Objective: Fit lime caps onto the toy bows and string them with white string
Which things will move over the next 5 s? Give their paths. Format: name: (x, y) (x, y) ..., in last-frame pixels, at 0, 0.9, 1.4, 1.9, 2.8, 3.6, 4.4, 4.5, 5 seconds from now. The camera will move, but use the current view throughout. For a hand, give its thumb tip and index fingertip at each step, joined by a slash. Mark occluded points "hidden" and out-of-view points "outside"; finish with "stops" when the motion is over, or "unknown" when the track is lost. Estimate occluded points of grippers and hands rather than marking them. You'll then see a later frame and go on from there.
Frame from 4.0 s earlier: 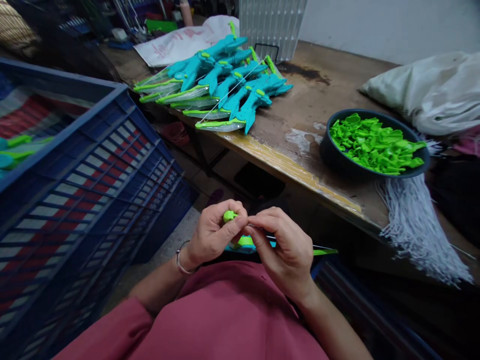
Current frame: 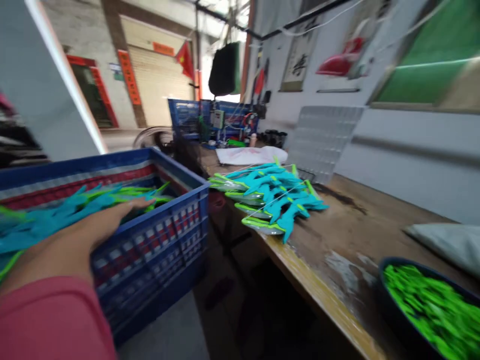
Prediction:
teal and lime toy bow: hidden hidden (325, 253) (317, 300) (323, 299) (366, 312) (320, 286) (322, 290) (352, 311)

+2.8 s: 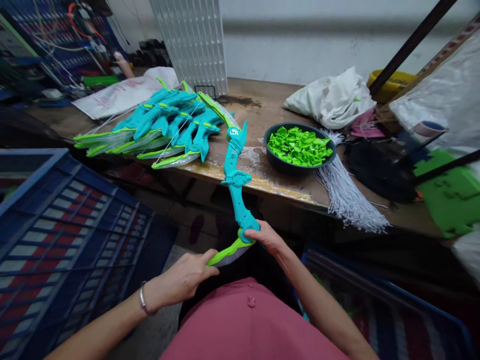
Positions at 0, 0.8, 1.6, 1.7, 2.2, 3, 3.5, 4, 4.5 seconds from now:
teal and lime toy bow: (235, 180) (256, 169) (225, 173) (226, 174) (245, 173) (263, 157) (254, 164) (215, 198) (226, 208)
left hand: (196, 273)/(219, 272) (194, 268)/(218, 265) (224, 260)/(226, 238) (217, 234)/(213, 214) (235, 249)/(236, 230) (232, 252)/(233, 250) (234, 231)/(233, 208) (225, 212)/(216, 220) (226, 213)/(228, 218)
right hand: (244, 232)/(242, 228) (246, 220)/(247, 223) (233, 227)/(240, 231) (230, 230)/(237, 234) (241, 229)/(247, 234) (255, 213)/(255, 220) (244, 223)/(246, 228) (296, 172)/(292, 173) (307, 145)/(311, 152)

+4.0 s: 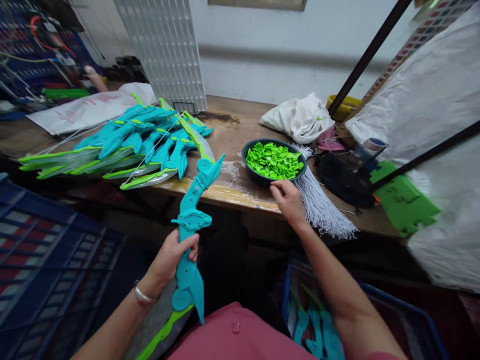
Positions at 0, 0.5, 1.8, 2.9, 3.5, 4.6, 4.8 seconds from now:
teal and lime toy bow: (191, 220) (204, 229) (207, 237) (212, 239) (211, 246) (168, 230) (148, 219)
lime plastic cap: hidden hidden (211, 245) (219, 242) (218, 249) (163, 240) (140, 229)
left hand: (202, 235)/(193, 245) (204, 235)/(207, 239) (211, 247)/(216, 251) (217, 245)/(214, 256) (216, 250)/(212, 267) (159, 232)/(178, 235) (126, 221)/(158, 221)
right hand: (271, 187)/(268, 188) (281, 160)/(285, 167) (223, 253)/(207, 251) (221, 246)/(218, 232) (216, 253)/(221, 243) (269, 182)/(266, 181) (283, 170)/(281, 173)

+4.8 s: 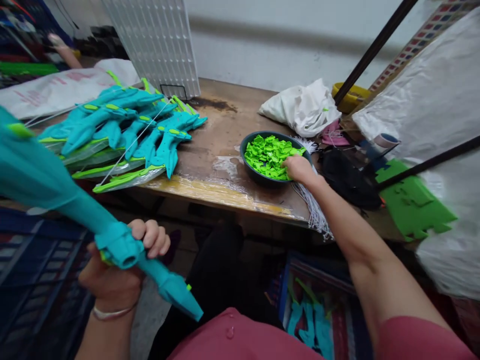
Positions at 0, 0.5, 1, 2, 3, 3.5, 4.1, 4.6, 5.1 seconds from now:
teal and lime toy bow: (119, 245) (33, 314) outside outside outside outside (168, 290) (191, 298) (199, 279)
lime plastic cap: (106, 261) hidden hidden hidden hidden hidden (165, 310) (194, 314) (196, 297)
lime plastic cap: hidden hidden (153, 328) outside outside outside hidden hidden hidden
left hand: (81, 255)/(135, 242) outside/(78, 271) outside/(111, 302) outside/(118, 329) unknown
right hand: (286, 168)/(283, 171) (279, 161)/(279, 166) (174, 317)/(151, 327) unknown

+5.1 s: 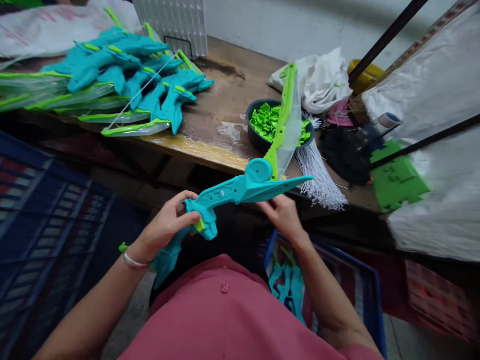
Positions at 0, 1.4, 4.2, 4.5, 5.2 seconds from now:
teal and lime toy bow: (203, 213) (199, 238) (207, 248) (218, 254) (219, 250)
lime plastic cap: (199, 225) (199, 244) (207, 253) (218, 260) (219, 254)
white string: hidden (292, 184) (227, 241) (242, 214) (241, 214)
left hand: (203, 215)/(199, 202) (200, 257)/(198, 250) (202, 268)/(209, 247) (212, 275)/(217, 253) (214, 267)/(219, 248)
right hand: (258, 202)/(260, 202) (299, 190)/(305, 192) (242, 212)/(235, 216) (229, 221)/(228, 223) (225, 224)/(228, 225)

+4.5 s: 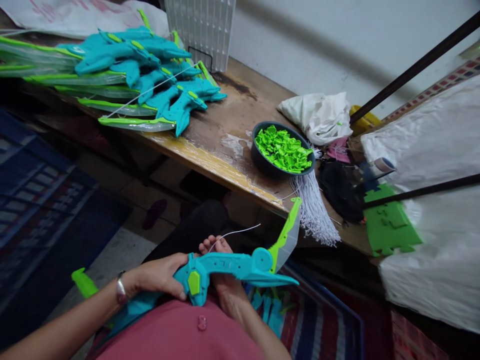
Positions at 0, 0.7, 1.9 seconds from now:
teal and lime toy bow: (196, 276) (197, 270) (186, 275)
lime plastic cap: (194, 283) (196, 276) (184, 279)
white string: (231, 233) (230, 233) (221, 226)
left hand: (183, 302)/(194, 274) (187, 293)/(197, 268) (176, 297)/(187, 280)

